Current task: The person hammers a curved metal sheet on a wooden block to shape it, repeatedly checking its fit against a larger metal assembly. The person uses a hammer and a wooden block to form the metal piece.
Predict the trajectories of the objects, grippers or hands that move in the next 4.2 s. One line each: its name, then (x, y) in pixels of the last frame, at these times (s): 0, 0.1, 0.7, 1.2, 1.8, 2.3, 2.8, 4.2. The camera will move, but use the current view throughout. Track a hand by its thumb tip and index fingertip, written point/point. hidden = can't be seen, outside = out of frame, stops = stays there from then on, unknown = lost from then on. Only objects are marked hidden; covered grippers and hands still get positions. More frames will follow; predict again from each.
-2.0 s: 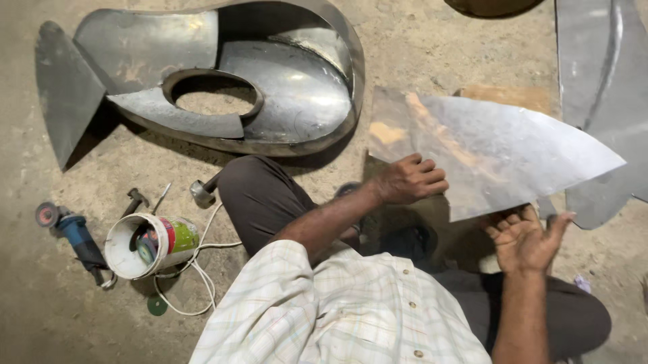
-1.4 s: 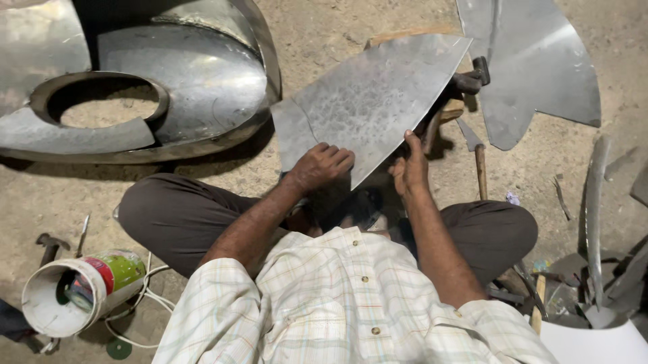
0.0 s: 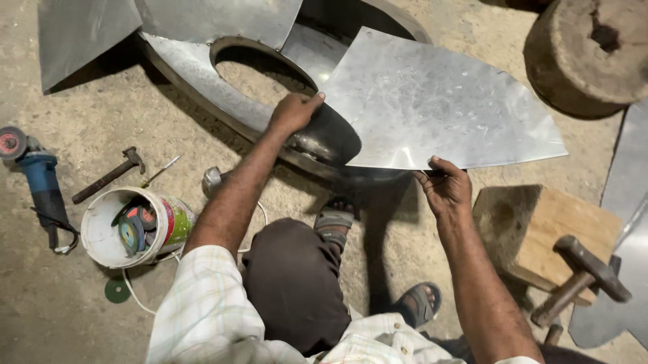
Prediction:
curved metal sheet: (430, 106) (409, 86) (368, 67) (362, 61) (360, 60) (363, 57) (363, 59) (363, 70)
left hand: (323, 93)/(313, 112) (315, 82)/(305, 104) (298, 64)/(294, 74) (295, 61)/(294, 71) stops
right hand: (437, 157)/(438, 160) (416, 135)/(417, 136) (370, 106)/(371, 107) (381, 94)/(374, 100) (378, 98)/(367, 108) (380, 92)/(371, 100) stops

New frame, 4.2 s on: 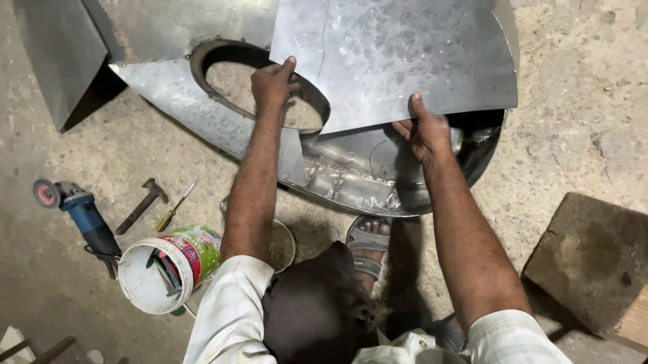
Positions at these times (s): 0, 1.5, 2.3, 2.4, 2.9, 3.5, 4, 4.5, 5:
curved metal sheet: (390, 51) (393, 56) (423, 43) (465, 63) outside outside (639, 180) (617, 191) (581, 170)
left hand: (296, 50)/(296, 65) (298, 55)/(296, 68) (306, 41)/(307, 63) (313, 54)/(294, 64) outside (601, 190)/(567, 208) (560, 160)/(535, 180) (544, 169)/(529, 180) (528, 153)/(517, 165)
right hand: (416, 86)/(406, 93) (417, 88)/(411, 96) (452, 98)/(448, 90) (496, 113)/(490, 118) outside outside outside outside outside

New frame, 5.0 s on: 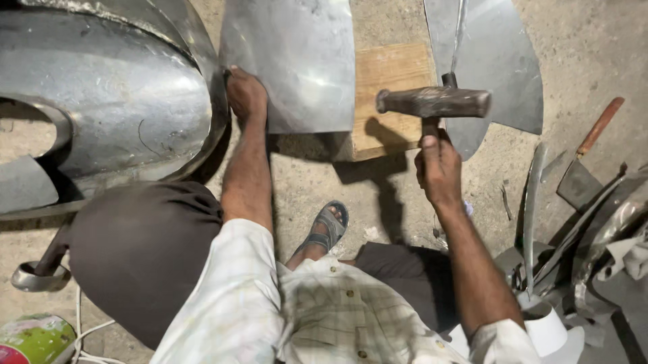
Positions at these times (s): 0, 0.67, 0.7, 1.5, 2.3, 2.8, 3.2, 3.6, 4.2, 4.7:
curved metal sheet: (291, 59) (310, 72) (298, 67) (284, 79) (285, 89) (299, 89) (313, 85) (298, 83) (306, 84) (295, 80)
large long-headed forming hammer: (432, 111) (401, 92) (422, 86) (420, 99) (419, 78) (531, 162) (537, 103) (405, 119) (484, 176) (540, 190)
left hand: (242, 64)/(257, 80) (246, 86)/(263, 98) (241, 85)/(262, 97) (236, 96)/(247, 98) (235, 95)/(244, 102) (247, 81)/(255, 94) (252, 78)/(258, 91) (244, 62)/(256, 81) (248, 60)/(257, 80) (240, 59)/(255, 82)
right hand: (423, 135)/(415, 145) (427, 120)/(426, 123) (416, 112)/(417, 122) (416, 129)/(413, 135) (421, 117)/(414, 141) (476, 166)/(451, 147) (522, 156)/(489, 147) (400, 144)/(400, 149) (428, 167)/(433, 146) (546, 217)/(524, 174)

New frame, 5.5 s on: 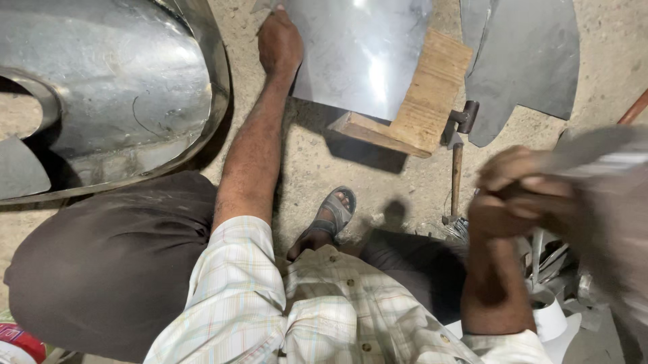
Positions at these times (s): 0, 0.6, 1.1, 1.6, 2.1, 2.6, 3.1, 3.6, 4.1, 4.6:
curved metal sheet: (354, 45) (329, 51) (318, 57) (320, 62) (317, 78) (328, 79) (372, 67) (371, 86) (380, 103) (384, 101)
large long-headed forming hammer: (602, 202) (613, 201) (645, 192) (599, 117) (604, 68) (474, 85) outside (571, 189) (647, 231) (633, 215)
left hand: outside/(293, 26) (265, 31)/(274, 47) (253, 42)/(262, 63) (253, 49)/(260, 67) (252, 76)/(256, 89) (261, 68)/(264, 79) (319, 23)/(300, 42) (322, 48)/(298, 67) (339, 72)/(306, 69) (333, 58)/(309, 69)
right hand: (528, 198)/(504, 187) (546, 191)/(534, 177) (561, 161)/(555, 163) (487, 136)/(503, 137) (533, 127)/(512, 138) (453, 127)/(453, 114) (629, 236)/(578, 211) (552, 202)/(522, 182) (594, 246)/(561, 217) (603, 244)/(559, 221)

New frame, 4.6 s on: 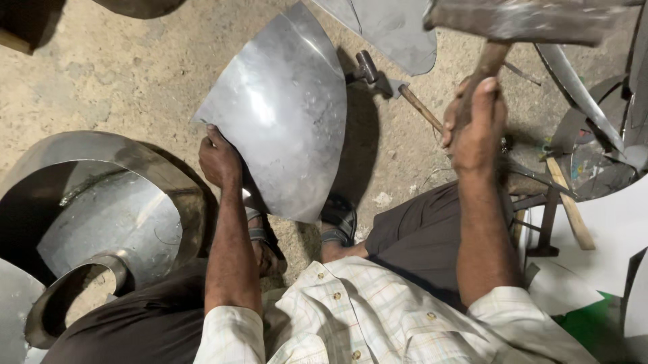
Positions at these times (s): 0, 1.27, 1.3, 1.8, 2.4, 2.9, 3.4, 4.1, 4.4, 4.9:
curved metal sheet: (281, 113) (264, 111) (264, 113) (264, 116) (267, 101) (258, 94) (236, 101) (229, 126) (217, 125) (213, 128)
large long-headed forming hammer: (504, 32) (438, 13) (454, 10) (408, 31) (455, 34) (464, 45) (407, 77) (315, 93) (250, 61) (232, 71)
left hand: (209, 122)/(214, 137) (202, 129)/(214, 145) (202, 130)/(214, 145) (201, 131)/(219, 157) (203, 98)/(220, 128) (191, 94)/(215, 119) (175, 124)/(206, 143) (188, 147)/(211, 160) (172, 149)/(202, 164) (173, 153)/(201, 168)
right hand: (495, 83)/(461, 92) (427, 49)/(410, 59) (438, 48)/(419, 54) (408, 71)/(396, 83) (430, 72)/(414, 78) (443, 86)/(427, 93) (405, 112)/(402, 113) (294, 124)/(302, 116) (276, 99)/(296, 108) (259, 102)/(275, 97)

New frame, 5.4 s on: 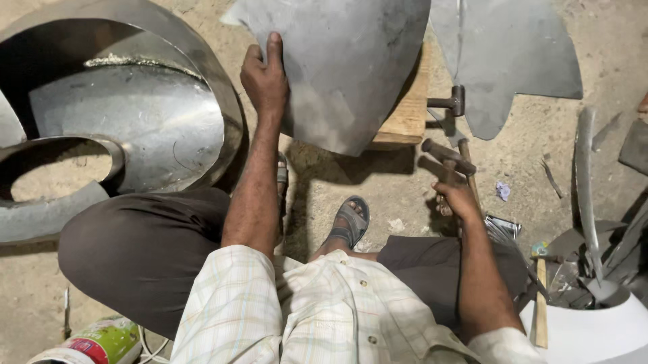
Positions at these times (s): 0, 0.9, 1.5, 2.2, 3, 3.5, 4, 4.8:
curved metal sheet: (339, 61) (386, 157) (366, 125) (148, 94) (123, 61) (108, 65) (102, 66) (107, 74)
large long-headed forming hammer: (448, 167) (450, 188) (452, 203) hidden hidden hidden hidden hidden
left hand: (276, 33)/(269, 67) (315, 189)/(322, 180) (119, 241)/(104, 228) (16, 191)/(11, 188) (47, 131)/(57, 133) (39, 129)/(49, 132) (32, 128)/(44, 133) (30, 128)/(38, 135)
right hand: (433, 185)/(437, 188) (463, 206)/(435, 189) (399, 172)/(401, 170) (225, 118)/(230, 118) (187, 79)/(189, 77) (176, 78)/(177, 76) (169, 82)/(171, 80) (149, 71)/(170, 72)

